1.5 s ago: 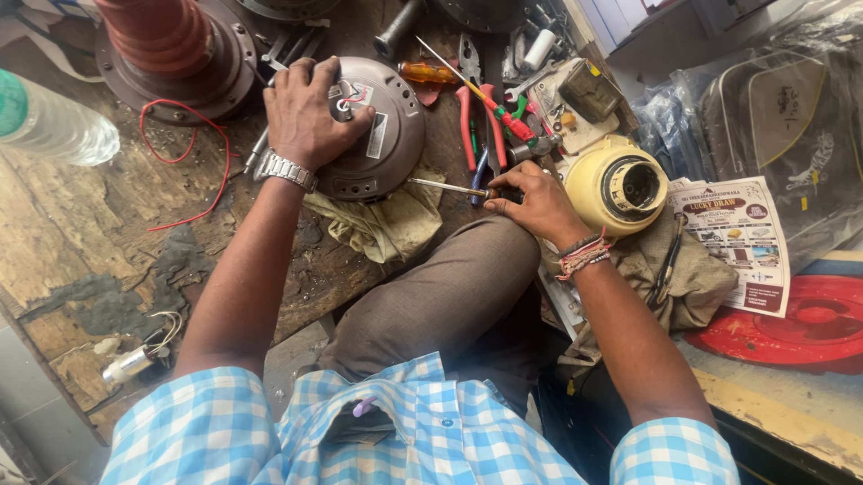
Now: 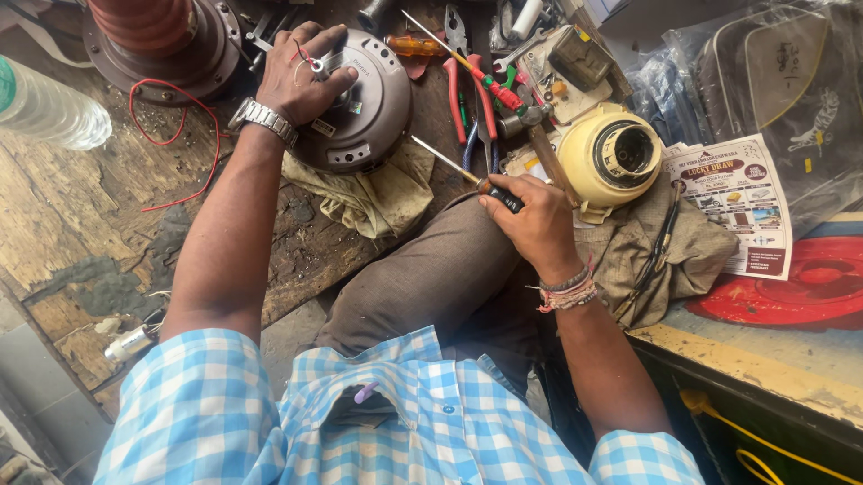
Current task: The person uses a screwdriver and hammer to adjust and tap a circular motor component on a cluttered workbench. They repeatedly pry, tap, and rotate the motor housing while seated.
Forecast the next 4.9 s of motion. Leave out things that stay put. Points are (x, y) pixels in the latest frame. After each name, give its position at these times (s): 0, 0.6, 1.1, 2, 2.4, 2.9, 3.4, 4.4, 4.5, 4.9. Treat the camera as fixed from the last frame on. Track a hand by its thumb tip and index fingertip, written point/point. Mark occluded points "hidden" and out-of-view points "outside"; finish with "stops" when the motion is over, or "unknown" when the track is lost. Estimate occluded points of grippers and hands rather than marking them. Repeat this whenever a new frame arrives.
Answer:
round grey-brown fan motor: (348, 100) (350, 100) (361, 94) (375, 96) (376, 92) (372, 94) (371, 93) (365, 99) (362, 101) (359, 105)
black-handled screwdriver: (471, 176) (468, 181) (441, 211) (403, 221) (392, 229) (387, 238) (400, 232) (360, 191) stops
left hand: (356, 74)/(341, 25) (359, 74)/(343, 24) (376, 62)/(345, 24) (384, 66)/(353, 32) (384, 64)/(350, 26) (382, 65)/(352, 26) (379, 64)/(352, 27) (360, 90)/(310, 30) (284, 76)/(272, 64) (291, 98)/(291, 78)
right hand: (482, 203)/(491, 182) (474, 197)/(477, 184) (456, 237)/(467, 215) (414, 252)/(427, 223) (399, 248)/(400, 226) (415, 239)/(386, 227) (409, 240)/(402, 228) (429, 131)/(435, 130) (439, 88)/(447, 85) (425, 97)/(416, 101)

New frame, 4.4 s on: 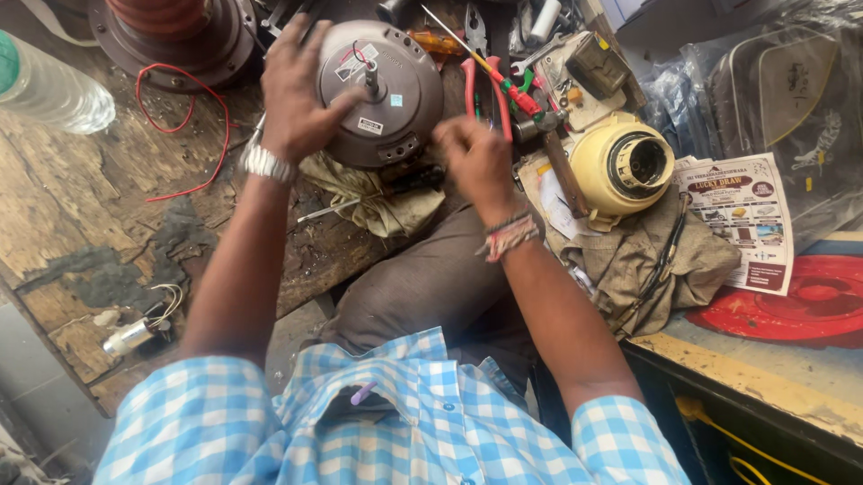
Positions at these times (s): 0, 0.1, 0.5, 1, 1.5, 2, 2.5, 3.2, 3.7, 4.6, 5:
round grey-brown fan motor: (375, 93) (371, 94) (369, 99) (373, 105) (370, 101) (372, 88) (366, 99) (377, 116) (351, 105) (378, 112) (380, 111)
long red-and-green-handled screwdriver: (487, 66) (487, 66) (487, 66) (487, 66) (487, 66) (487, 66) (487, 66) (487, 66) (479, 59) (548, 177) (526, 170)
left hand: (371, 84)/(323, 19) (294, 65)/(280, 52) (299, 88)/(299, 67) (316, 110)/(305, 75) (311, 96)/(308, 76) (317, 136)/(292, 78) (327, 98)/(313, 39) (390, 93)/(332, 28) (325, 51)/(283, 19) (408, 118)/(345, 33) (415, 124)/(350, 35)
right hand: (438, 130)/(444, 128) (450, 85)/(457, 83) (435, 94)/(425, 97) (432, 80)/(427, 87) (422, 86)/(416, 89) (424, 81)/(433, 34) (420, 90)/(422, 42) (421, 91)/(407, 90) (494, 90)/(498, 70) (600, 213)/(616, 214) (574, 206)/(588, 196)

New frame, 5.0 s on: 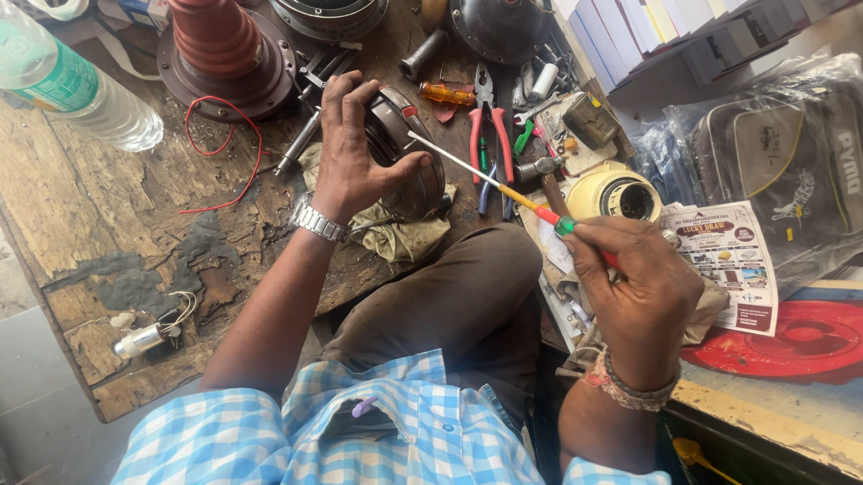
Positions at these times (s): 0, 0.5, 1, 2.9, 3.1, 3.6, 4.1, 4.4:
round grey-brown fan motor: (396, 148) (395, 134) (400, 155) (416, 171) (417, 166) (428, 147) (427, 147) (403, 125)
long red-and-green-handled screwdriver: (526, 202) (478, 127) hidden (482, 112) (504, 116) (562, 69) (513, 61) (513, 61)
left hand: (426, 161)/(376, 83) (422, 148)/(384, 80) (421, 163)/(380, 89) (448, 211)/(414, 127) (452, 201)/(421, 116) (456, 152)/(440, 77) (445, 142)/(422, 86) (412, 113)/(401, 70)
right hand: (569, 235)/(582, 226) (403, 211)/(405, 177) (505, 84)/(479, 99) outside/(612, 2) outside/(616, 21) (542, 51)/(542, 36) (542, 119)/(545, 109) (438, 224)/(431, 215)

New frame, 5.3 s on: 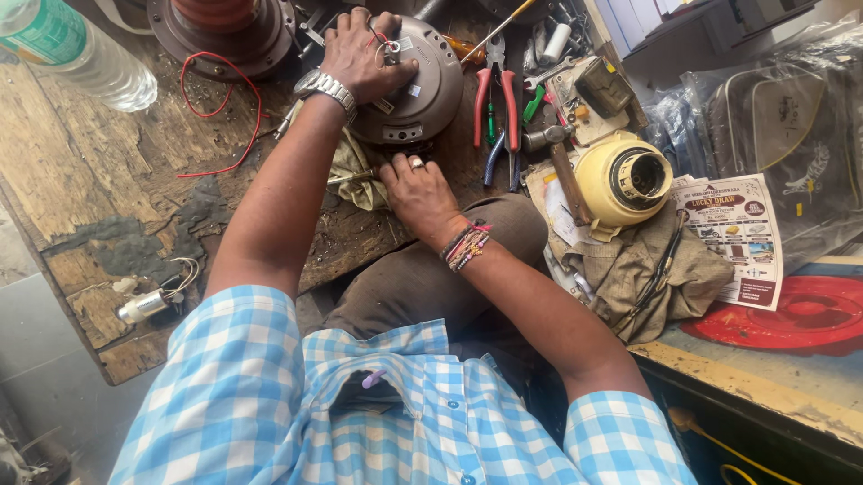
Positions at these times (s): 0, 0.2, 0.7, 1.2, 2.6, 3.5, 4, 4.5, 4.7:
round grey-brown fan motor: (401, 81) (401, 79) (386, 81) (390, 81) (395, 75) (400, 68) (395, 61) (401, 64) (400, 69)
black-handled screwdriver: (375, 174) (388, 169) (504, 171) (501, 176) (505, 155) (523, 181) (462, 205) (455, 190) (466, 188)
left hand: (419, 65)/(396, 17) (418, 65)/(403, 9) (402, 64)/(399, 13) (404, 63)/(397, 14) (408, 54)/(386, 5) (413, 42)/(383, 20) (415, 29)/outside (415, 41)/outside (411, 53)/outside
right hand: (393, 183)/(389, 165) (408, 180)/(403, 174) (507, 203)/(517, 184) (500, 194)/(512, 182) (515, 153)/(516, 191) (533, 212)/(543, 192) (462, 220)/(474, 202) (449, 203)/(466, 189) (456, 203)/(470, 187)

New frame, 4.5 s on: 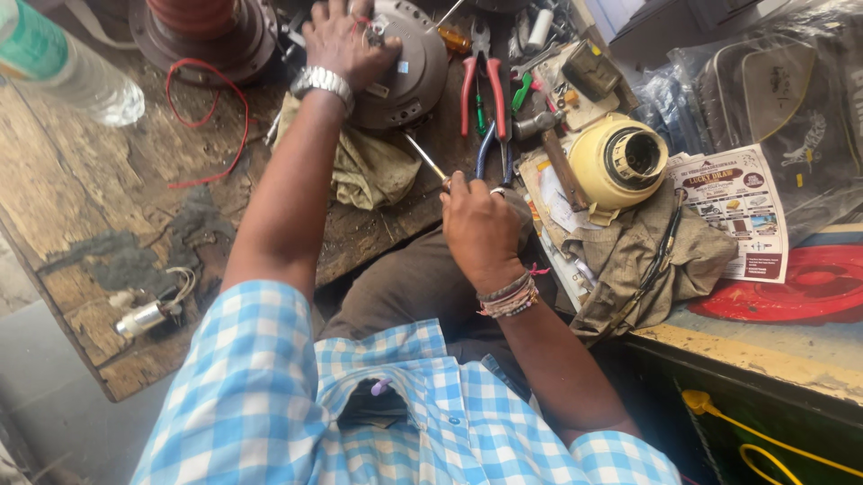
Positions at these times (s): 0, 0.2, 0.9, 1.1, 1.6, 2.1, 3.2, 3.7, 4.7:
round grey-brown fan motor: (387, 65) (387, 70) (385, 80) (384, 79) (379, 76) (381, 89) stops
black-handled screwdriver: (446, 181) (458, 174) (459, 164) (462, 167) (458, 181) (466, 192) (456, 181) (467, 173) (453, 192)
left hand: (400, 40)/outside (397, 52)/(358, 2) (392, 62)/(352, 12) (389, 64)/(352, 17) (390, 56)/(352, 9) (403, 75)/(373, 13) (400, 65)/(384, 18) (402, 70)/(385, 19) (401, 71)/(389, 22)
right hand: (445, 199)/(460, 184) (451, 199)/(464, 181) (458, 205)/(470, 188) (462, 207)/(460, 206) (453, 207)/(450, 204) (460, 231)/(472, 216) (457, 222)/(471, 208) (468, 216)/(482, 200) (460, 215)/(451, 220)

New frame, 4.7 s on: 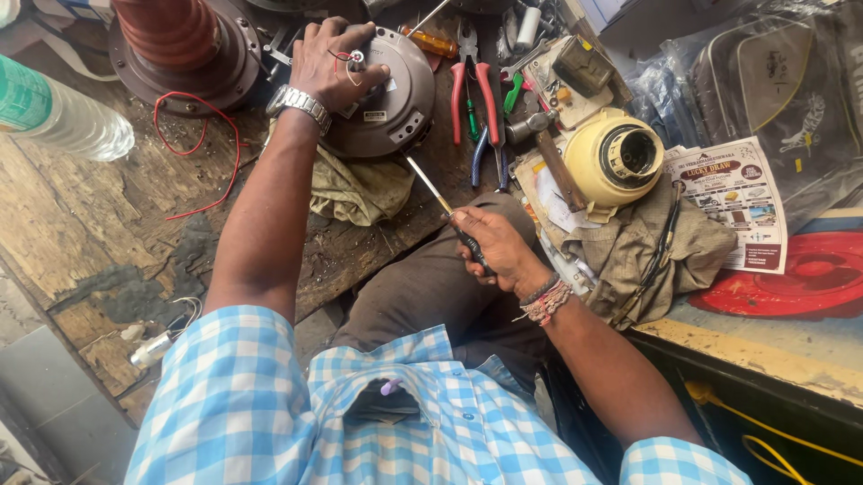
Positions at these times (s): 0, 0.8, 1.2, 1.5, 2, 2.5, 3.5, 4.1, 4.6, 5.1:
round grey-brown fan motor: (372, 92) (375, 110) (374, 110) (376, 111) (377, 110) (377, 112) (378, 108) (377, 110) (380, 113) (381, 119)
black-handled screwdriver: (449, 212) (377, 208) stops
long red-and-green-handled screwdriver: (436, 9) (436, 9) (436, 9) (436, 9) (436, 9) (436, 9) (483, 8) (517, 60) (523, 94) (483, 212)
left hand: (389, 74)/(374, 24) (306, 93)/(303, 90) (311, 92)/(306, 72) (316, 130)/(309, 86) (332, 112)/(313, 77) (334, 121)/(313, 79) (374, 146)/(302, 78) (327, 117)/(299, 80) (322, 119)/(303, 85) (369, 145)/(318, 88)
right hand: (458, 217)/(450, 222) (441, 146)/(445, 140) (430, 132)/(447, 110) (425, 129)/(446, 103) (426, 128)/(449, 108) (427, 131)/(446, 112) (486, 40)/(461, 9) (519, 70)/(509, 70) (515, 107)/(521, 107) (510, 246)/(514, 224)

